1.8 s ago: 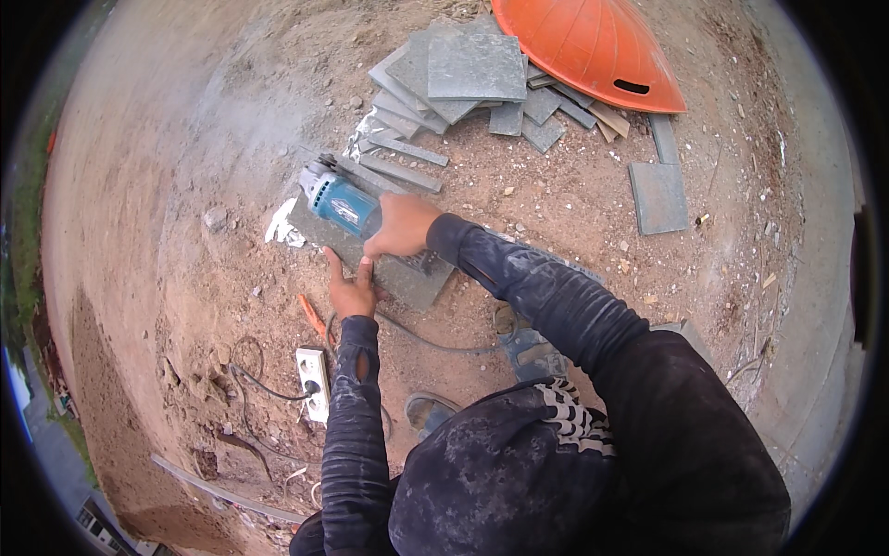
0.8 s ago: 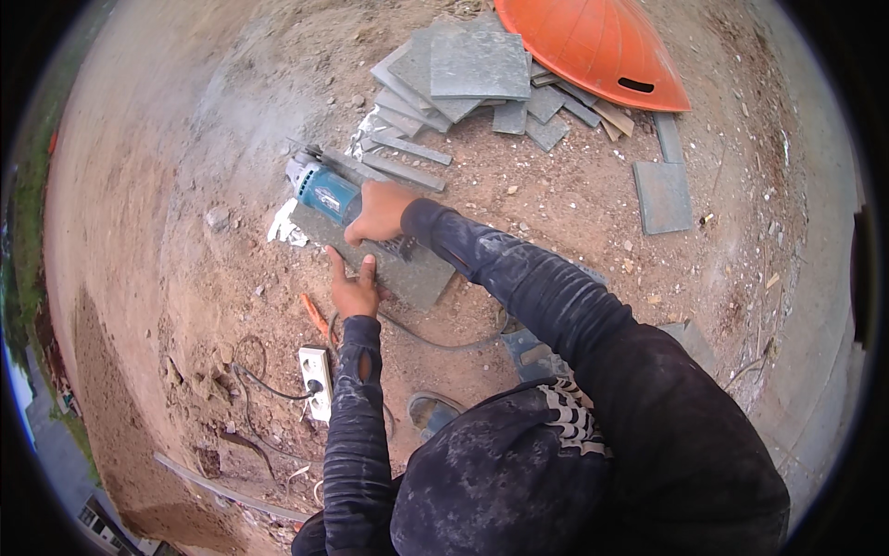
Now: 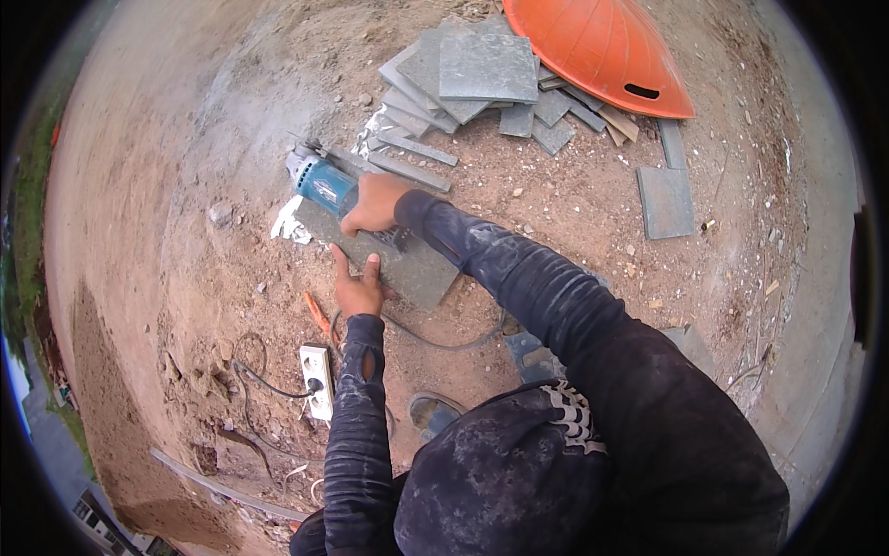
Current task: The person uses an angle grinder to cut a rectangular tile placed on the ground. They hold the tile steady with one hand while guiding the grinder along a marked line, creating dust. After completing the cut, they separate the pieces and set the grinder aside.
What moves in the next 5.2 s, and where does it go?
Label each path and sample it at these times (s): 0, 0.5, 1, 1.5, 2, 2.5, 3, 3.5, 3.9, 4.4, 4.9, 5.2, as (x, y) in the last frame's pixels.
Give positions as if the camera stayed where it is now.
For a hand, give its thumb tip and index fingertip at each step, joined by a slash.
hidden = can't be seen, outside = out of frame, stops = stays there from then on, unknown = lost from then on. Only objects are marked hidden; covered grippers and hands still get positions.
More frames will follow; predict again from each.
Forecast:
left hand: (375, 257)/(332, 247) (375, 258)/(333, 247) (376, 259)/(335, 247) (382, 258)/(323, 219) stops
right hand: (355, 236)/(370, 200) (347, 230)/(364, 199) (346, 226)/(368, 197) (352, 227)/(373, 190) (352, 227)/(376, 188) (351, 224)/(378, 175) (353, 225)/(378, 175) (357, 225)/(376, 188) (356, 224)/(380, 188) (357, 225)/(382, 190) (357, 228)/(384, 191) (363, 230)/(381, 198)

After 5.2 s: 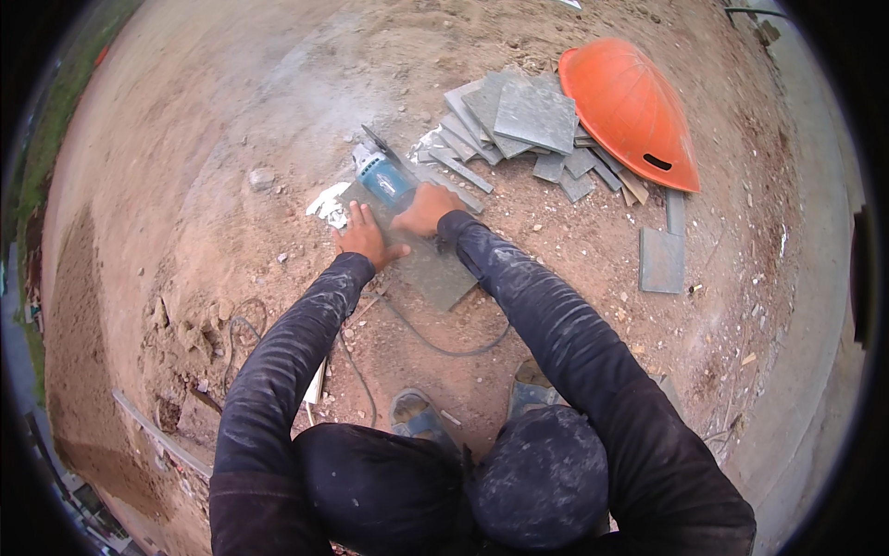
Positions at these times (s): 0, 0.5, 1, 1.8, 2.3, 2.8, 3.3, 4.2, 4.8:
blue angle grinder: (385, 181) (387, 181) (389, 184) (393, 186) (395, 188) (392, 186) (394, 189) stops
right hand: (401, 226)/(421, 205) (400, 228)/(426, 205) (404, 230)/(427, 207) (408, 233)/(431, 211) (410, 235)/(434, 211) (406, 231)/(427, 211) (409, 232)/(433, 208) (412, 238)/(436, 212) (414, 239)/(439, 214)

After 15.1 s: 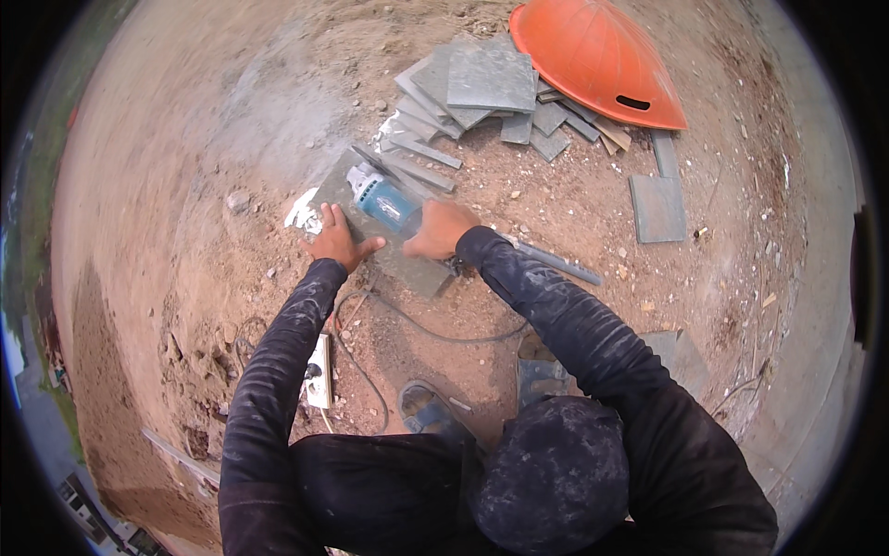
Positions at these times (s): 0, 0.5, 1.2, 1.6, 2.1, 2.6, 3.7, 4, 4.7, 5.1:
blue angle grinder: (386, 204) (387, 205) (389, 206) (390, 207) (392, 208) (396, 211) (395, 214) (401, 215) stops

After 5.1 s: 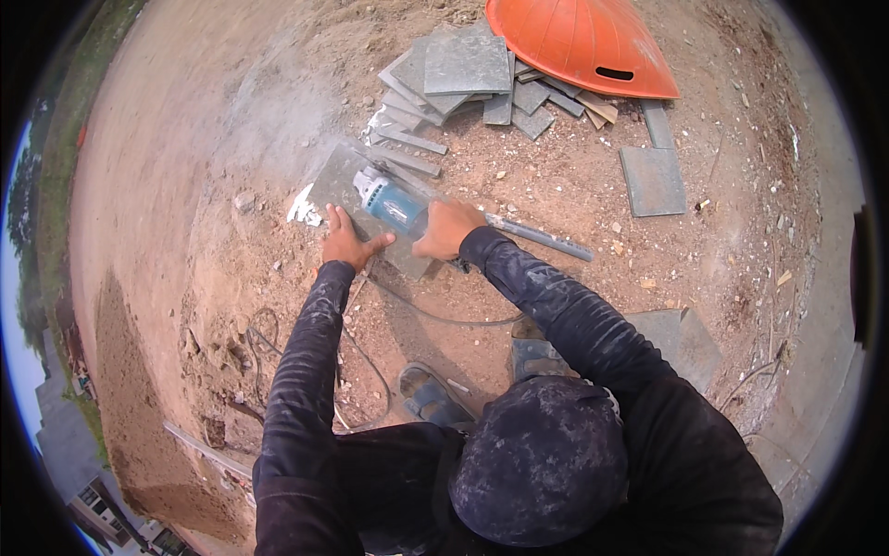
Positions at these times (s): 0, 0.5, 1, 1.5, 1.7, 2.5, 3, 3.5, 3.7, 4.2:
blue angle grinder: (394, 206) (399, 208) (402, 210) (404, 210) (406, 212) (409, 213) (411, 216) stops
right hand: (422, 249)/(441, 223) (426, 251)/(444, 224) (429, 254)/(448, 227) (433, 255)/(451, 227) (435, 258)/(454, 229) (436, 259)/(452, 232) (439, 261)/(456, 235) (441, 264)/(460, 236) stops

